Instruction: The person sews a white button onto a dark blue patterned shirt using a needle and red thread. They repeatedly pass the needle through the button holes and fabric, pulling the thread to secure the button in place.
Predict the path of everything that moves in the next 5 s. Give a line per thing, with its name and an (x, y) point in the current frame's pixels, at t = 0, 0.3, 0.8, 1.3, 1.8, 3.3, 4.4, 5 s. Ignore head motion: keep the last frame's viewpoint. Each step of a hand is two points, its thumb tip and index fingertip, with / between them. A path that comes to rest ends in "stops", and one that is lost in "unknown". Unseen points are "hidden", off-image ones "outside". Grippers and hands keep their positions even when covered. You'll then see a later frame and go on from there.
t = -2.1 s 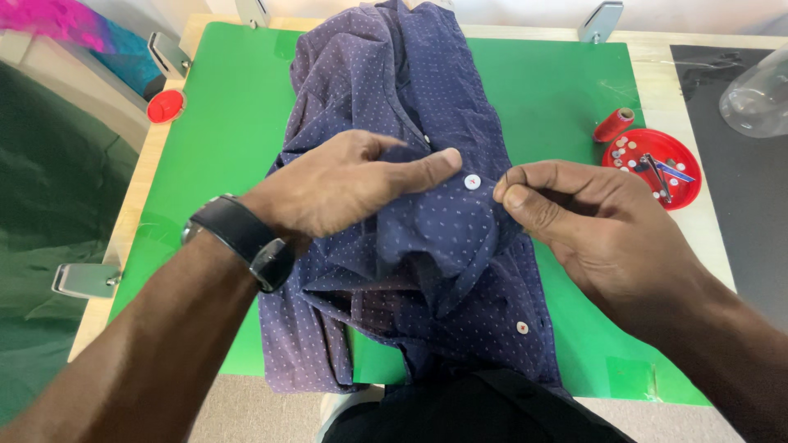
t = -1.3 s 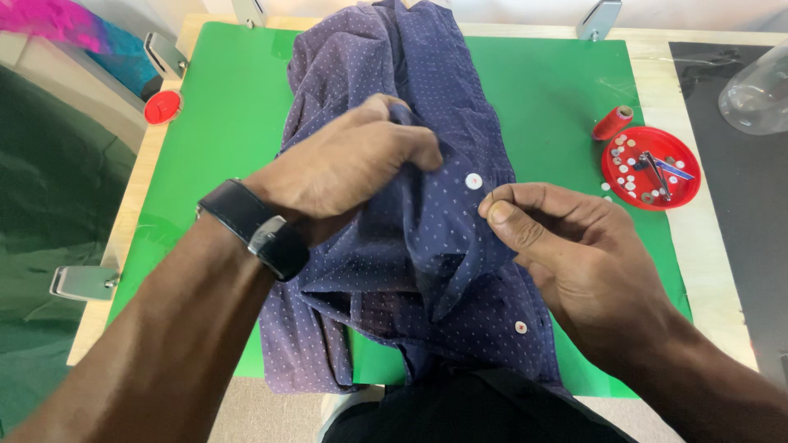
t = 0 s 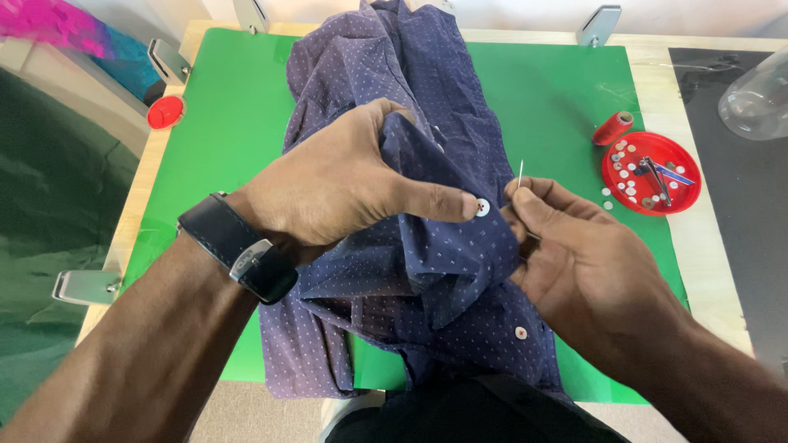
sewing needle: (521, 176) (511, 173) (502, 185) hidden hidden hidden hidden hidden
left hand: (474, 210)/(449, 157) (455, 207)/(430, 157) (462, 206)/(437, 162) (458, 196)/(436, 154) (464, 205)/(442, 157) (460, 204)/(438, 155) (462, 201)/(440, 152) (457, 214)/(443, 159)
right hand: (539, 201)/(515, 202) (523, 197)/(503, 199) (516, 203)/(500, 200) (503, 214)/(468, 212) (502, 220)/(470, 218) (492, 219)/(456, 218) (500, 226)/(465, 223) (496, 214)/(456, 212)

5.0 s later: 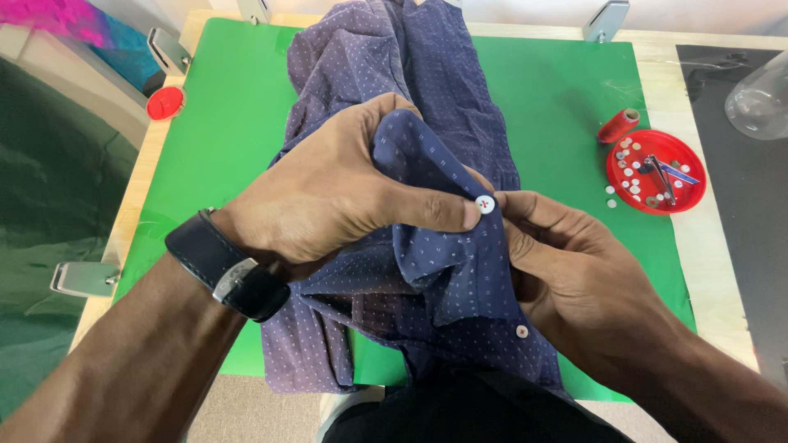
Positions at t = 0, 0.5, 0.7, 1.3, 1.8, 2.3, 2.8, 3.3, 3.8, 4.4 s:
left hand: (461, 217)/(447, 160) (472, 218)/(450, 161) (471, 219)/(449, 159) (469, 214)/(452, 155) (470, 214)/(456, 154) (474, 211)/(456, 148) (485, 216)/(436, 153) (486, 212)/(439, 155) (478, 206)/(447, 149) (464, 206)/(441, 146)
right hand: (500, 216)/(459, 213) (505, 229)/(469, 221) (503, 222)/(466, 212) (502, 218)/(466, 209) (509, 220)/(477, 214) (508, 218)/(474, 209) (509, 219)/(469, 202) (508, 217)/(467, 197) (507, 212)/(474, 205) (509, 217)/(478, 215)

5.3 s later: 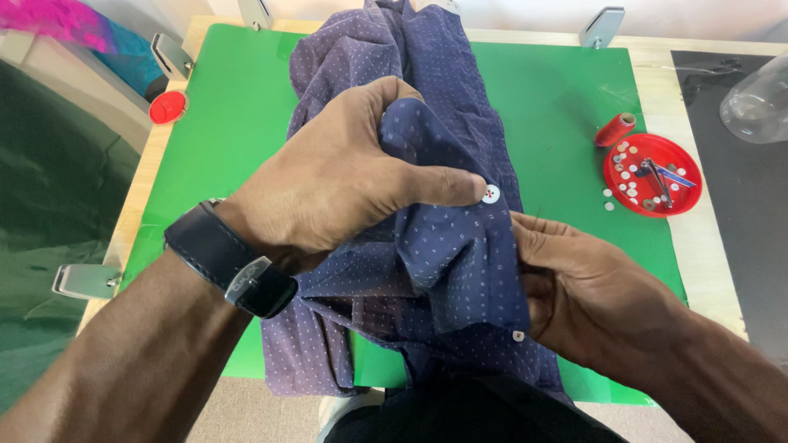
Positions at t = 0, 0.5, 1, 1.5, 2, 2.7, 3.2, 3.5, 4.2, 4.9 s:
left hand: (467, 195)/(434, 146) (486, 191)/(456, 137) (476, 208)/(443, 137) (477, 196)/(443, 124) (475, 194)/(446, 134) (474, 185)/(434, 115) (476, 185)/(434, 122) (471, 182)/(432, 127) (479, 179)/(440, 116) (474, 181)/(431, 111)
right hand: (510, 218)/(467, 236) (519, 202)/(484, 212) (512, 210)/(487, 223) (530, 193)/(496, 204) (518, 198)/(478, 196) (525, 207)/(486, 202) (514, 214)/(474, 202) (511, 216)/(470, 205) (507, 213)/(466, 199) (505, 212)/(467, 200)

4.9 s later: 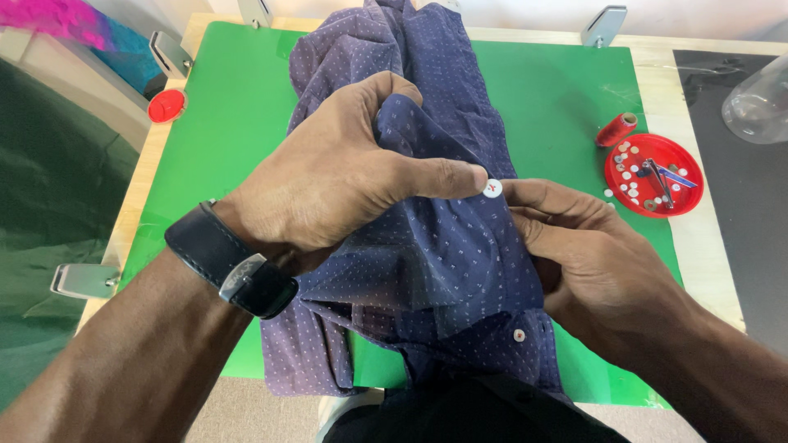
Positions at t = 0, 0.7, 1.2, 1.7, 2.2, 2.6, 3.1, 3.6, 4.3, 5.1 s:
left hand: (475, 184)/(432, 113) (471, 181)/(438, 132) (473, 189)/(445, 137) (477, 185)/(447, 133) (473, 188)/(443, 125) (474, 189)/(451, 128) (477, 187)/(457, 118) (478, 193)/(451, 132) (465, 202)/(432, 126) (465, 204)/(437, 131)
right hand: (507, 215)/(468, 203) (507, 209)/(472, 206) (510, 219)/(470, 203) (509, 216)/(468, 202) (513, 221)/(473, 201) (511, 223)/(472, 204) (509, 216)/(470, 202) (511, 216)/(473, 205) (520, 205)/(487, 180) (493, 218)/(489, 206)

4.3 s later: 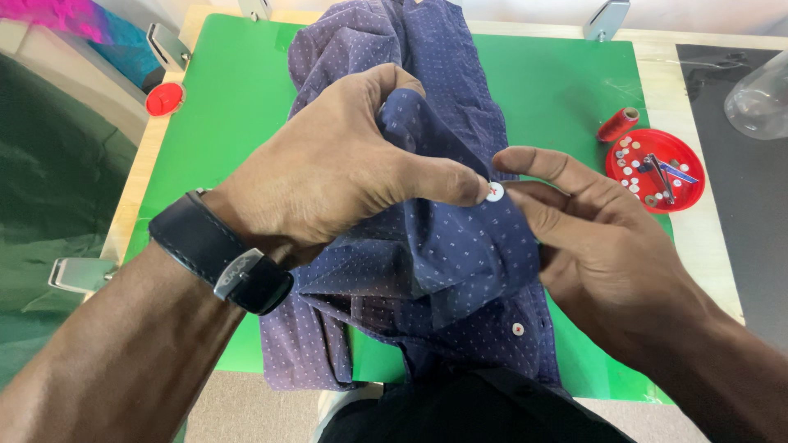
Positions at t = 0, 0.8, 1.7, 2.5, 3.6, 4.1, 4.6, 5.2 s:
white button: (494, 192) hidden (466, 174) (469, 168) (468, 157) (480, 166) (482, 163) (484, 159)
sewing needle: hidden hidden hidden (528, 181) (547, 144) (502, 157) (507, 155) (509, 157)
red thread strand: hidden hidden (484, 219) (460, 241) (481, 257) (488, 266) (487, 249) (493, 244)
left hand: (465, 194)/(431, 116) (465, 195)/(437, 121) (454, 183)/(394, 100) (459, 179)/(406, 107) (459, 164)/(424, 101) (459, 173)/(411, 97) (462, 168)/(426, 98) (465, 167)/(429, 106)
right hand: (521, 198)/(488, 171) (493, 210)/(490, 198) (562, 163)/(522, 154) (560, 213)/(527, 237) (563, 148)/(553, 202) (488, 191)/(479, 193) (489, 187)/(488, 189) (483, 188)/(488, 193)

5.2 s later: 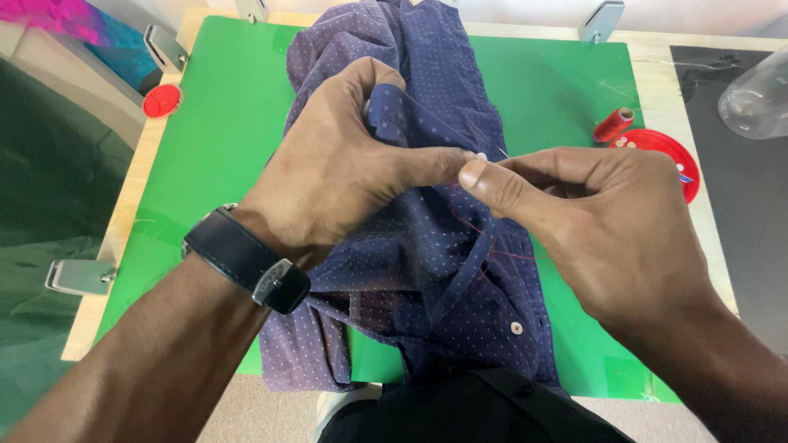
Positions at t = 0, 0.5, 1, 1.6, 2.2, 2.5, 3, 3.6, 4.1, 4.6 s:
sewing needle: (505, 155) (489, 159) (497, 160) (547, 153) (497, 159) (499, 156) (503, 153) (500, 160) (506, 149) hidden
red thread strand: (489, 241) (471, 234) (478, 224) (493, 215) (461, 247) (460, 245) (466, 234) (469, 233) (465, 234) (474, 226)
left hand: (461, 165)/(426, 106) (455, 160)/(433, 109) (463, 167)/(430, 113) (465, 161)/(432, 110) (471, 165)/(435, 107) (461, 180)/(422, 113) (465, 164)/(398, 89) (474, 164)/(432, 99) (474, 156)/(432, 98) (461, 148)/(423, 92)
right hand: (479, 186)/(485, 192) (491, 191)/(484, 199) (508, 200)/(500, 207) (576, 175)/(534, 197) (501, 178)/(485, 191) (498, 183)/(486, 184) (482, 187)/(482, 180) (481, 191)/(476, 191) (474, 202)/(489, 185) (498, 174)/(492, 164)

